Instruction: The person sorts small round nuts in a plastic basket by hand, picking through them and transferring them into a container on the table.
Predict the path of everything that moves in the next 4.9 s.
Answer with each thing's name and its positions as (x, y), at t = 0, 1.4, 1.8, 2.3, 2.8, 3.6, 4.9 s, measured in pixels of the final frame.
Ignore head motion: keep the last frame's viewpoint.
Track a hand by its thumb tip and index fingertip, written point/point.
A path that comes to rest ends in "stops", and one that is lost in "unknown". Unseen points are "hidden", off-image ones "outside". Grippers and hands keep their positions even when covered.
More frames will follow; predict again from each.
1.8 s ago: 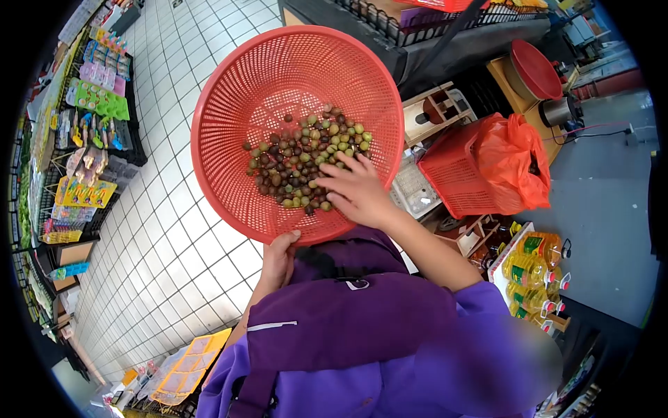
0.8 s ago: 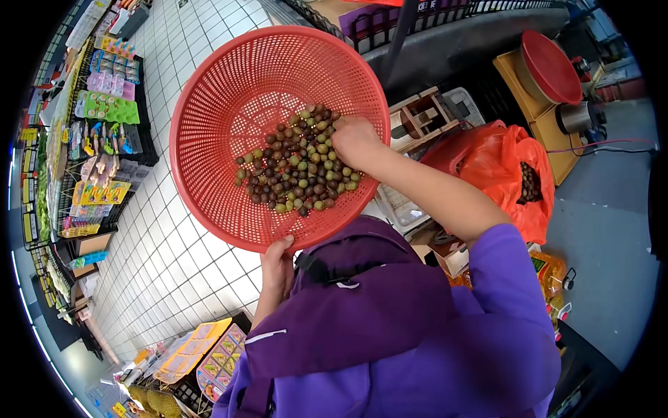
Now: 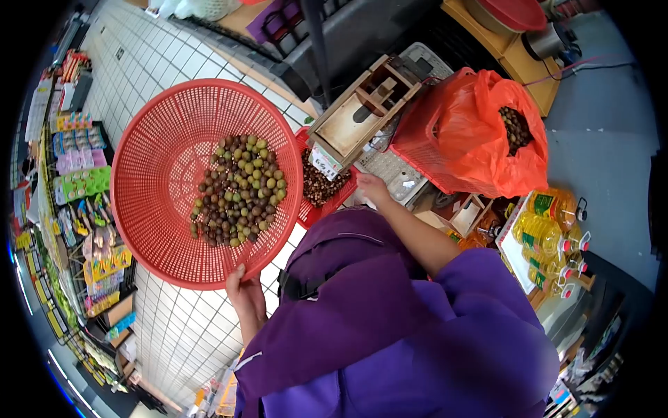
round red plastic basket: (207, 184) (243, 182) (243, 183) (245, 190) (244, 182) (237, 192) (248, 189)
handful of green and brown nuts: hidden hidden hidden (275, 207) (272, 195) (337, 132) hidden
left hand: (239, 267)/(238, 251) (289, 265)/(281, 249) (290, 264)/(279, 248) (291, 258)/(284, 247) (287, 257)/(283, 243) (279, 267)/(274, 254) (284, 267)/(281, 252)
right hand: (354, 182)/(353, 172) (367, 151)/(365, 144) (378, 147)/(377, 140) (271, 227)/(263, 197) (265, 178)/(253, 185) (340, 111)/(338, 100) (291, 146)/(274, 160)

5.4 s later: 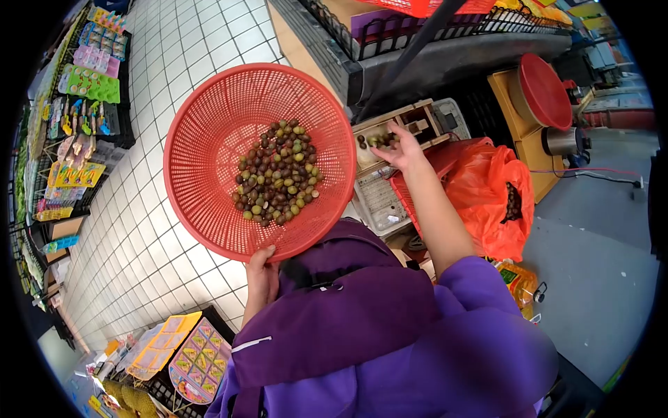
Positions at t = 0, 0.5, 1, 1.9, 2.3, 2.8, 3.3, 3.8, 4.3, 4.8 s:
round red plastic basket: (260, 162) (266, 157) (271, 157) (255, 160) (269, 154) (275, 152) (272, 156) (263, 156) (265, 154) (235, 159)
handful of green and brown nuts: hidden hidden (285, 197) (385, 138) (384, 141) hidden hidden hidden hidden hidden
handful of green and brown nuts: hidden hidden hidden hidden hidden (288, 195) (324, 165) (389, 138) stops
left hand: (268, 248)/(271, 238) (275, 248)/(273, 234) (277, 250)/(274, 232) (266, 247)/(267, 236) (275, 249)/(276, 234) (278, 249)/(279, 230) (278, 247)/(277, 231) (270, 247)/(272, 234) (272, 250)/(271, 236) (249, 248)/(249, 231)
right hand: (392, 124)/(386, 124) (289, 163)/(293, 141) (273, 177)/(265, 187) (401, 132)/(394, 130) (289, 150)/(294, 128) (280, 169)/(267, 179) (330, 139)/(311, 140) (402, 128)/(394, 130) (316, 148)/(314, 143) (310, 154)/(314, 146)

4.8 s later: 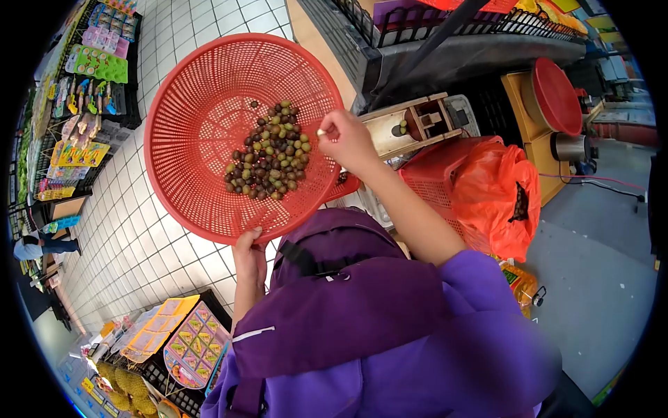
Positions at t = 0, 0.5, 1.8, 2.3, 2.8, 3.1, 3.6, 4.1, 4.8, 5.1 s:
round red plastic basket: (245, 138) (233, 133) (281, 131) (258, 127) (281, 125) (277, 127) (268, 118) (266, 118) (256, 125) (249, 129)
handful of green and brown nuts: hidden hidden (417, 132) (397, 137) (402, 139) (402, 139) hidden hidden hidden hidden
handful of green and brown nuts: hidden hidden hidden hidden hidden hidden (285, 159) (290, 155) (355, 130) (402, 123)
left hand: (254, 230)/(255, 213) (251, 225)/(251, 211) (281, 225)/(283, 218) (271, 218)/(269, 199) (282, 218)/(285, 199) (279, 218)/(281, 197) (271, 212)/(272, 192) (271, 212)/(278, 195) (261, 216)/(262, 213) (254, 222)/(256, 210)
right hand: (323, 137)/(328, 129) (317, 124)/(314, 116) (423, 114)/(417, 115) (412, 110)/(410, 105) (274, 185)/(281, 148) (275, 188)/(280, 171) (270, 173)/(276, 163) (276, 167)/(281, 161) (346, 104)/(345, 120) (394, 112)/(397, 119)

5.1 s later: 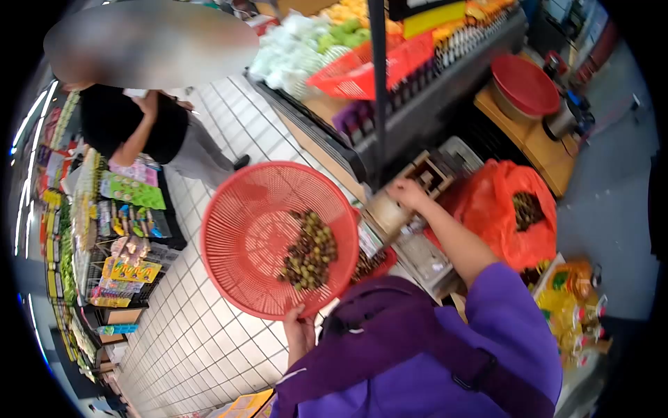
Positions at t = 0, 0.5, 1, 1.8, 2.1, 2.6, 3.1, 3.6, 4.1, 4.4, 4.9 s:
round red plastic basket: (280, 240) (282, 243) (295, 231) (301, 234) (302, 234) (300, 233) (295, 236) (283, 243) (285, 239) (288, 238) (297, 239)
handful of green and brown nuts: (399, 195) (387, 213) hidden hidden hidden hidden hidden hidden hidden hidden hidden
handful of green and brown nuts: hidden hidden hidden hidden (312, 278) (315, 271) (314, 260) (399, 193) (406, 203) hidden hidden
left hand: (301, 307)/(300, 298) (307, 304)/(312, 297) (316, 300)/(313, 286) (319, 303)/(316, 289) (321, 303)/(319, 289) (318, 303)/(320, 291) (317, 304)/(319, 292) (306, 308)/(308, 301) (305, 308)/(308, 298) (311, 305)/(316, 296) (319, 308)/(319, 296)
right hand: (388, 189)/(394, 194) (384, 200)/(382, 198) (314, 268)/(305, 236) (300, 293)/(300, 282) (307, 290)/(303, 282) (305, 266)/(300, 267) (304, 252)/(297, 256) (398, 180)/(391, 179) (405, 192)/(405, 185) (310, 239)/(302, 221) (314, 296)/(306, 284)

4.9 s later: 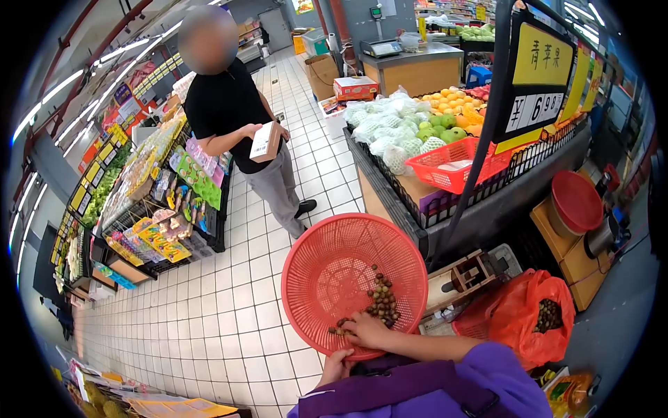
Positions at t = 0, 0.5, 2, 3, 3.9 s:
round red plastic basket: (355, 286) (357, 282) (344, 285) (336, 290) (302, 295)
handful of green and brown nuts: (345, 326) (372, 306) (440, 292) hidden hidden
left hand: (349, 350)/(352, 340) (349, 345)/(358, 343) (341, 345)/(345, 339) (338, 352)/(346, 344) (325, 355)/(326, 345)
right hand: (348, 338)/(344, 327) (368, 291)/(361, 293) (442, 285)/(445, 282) (583, 357)/(608, 130) (142, 129)/(137, 91)

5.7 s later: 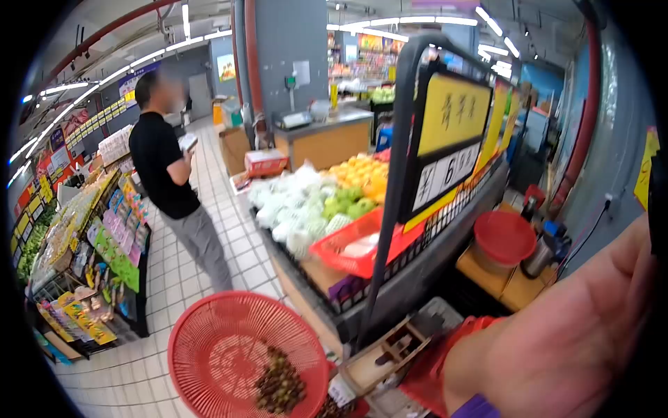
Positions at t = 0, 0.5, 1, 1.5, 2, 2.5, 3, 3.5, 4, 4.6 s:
round red plastic basket: (248, 361) (265, 358) (277, 366) (281, 368) (277, 373) (284, 367) (288, 371) (279, 372) (281, 369) (293, 369)
handful of green and brown nuts: hidden hidden (292, 404) (334, 378) (372, 357) (374, 356) hidden hidden hidden hidden
handful of green and brown nuts: hidden hidden hidden hidden hidden hidden (293, 396) (377, 362) (375, 356) hidden
left hand: outside/(250, 416) outside outside/(289, 417) outside outside outside outside outside outside outside
right hand: (580, 363)/(620, 302) (433, 378)/(467, 320) (287, 416)/(279, 396) (322, 371)/(320, 370) (375, 349)/(377, 344) (306, 371)/(310, 354) (286, 403)/(285, 397) (372, 351)/(372, 348) (322, 362)/(320, 353) (287, 398)/(288, 400)

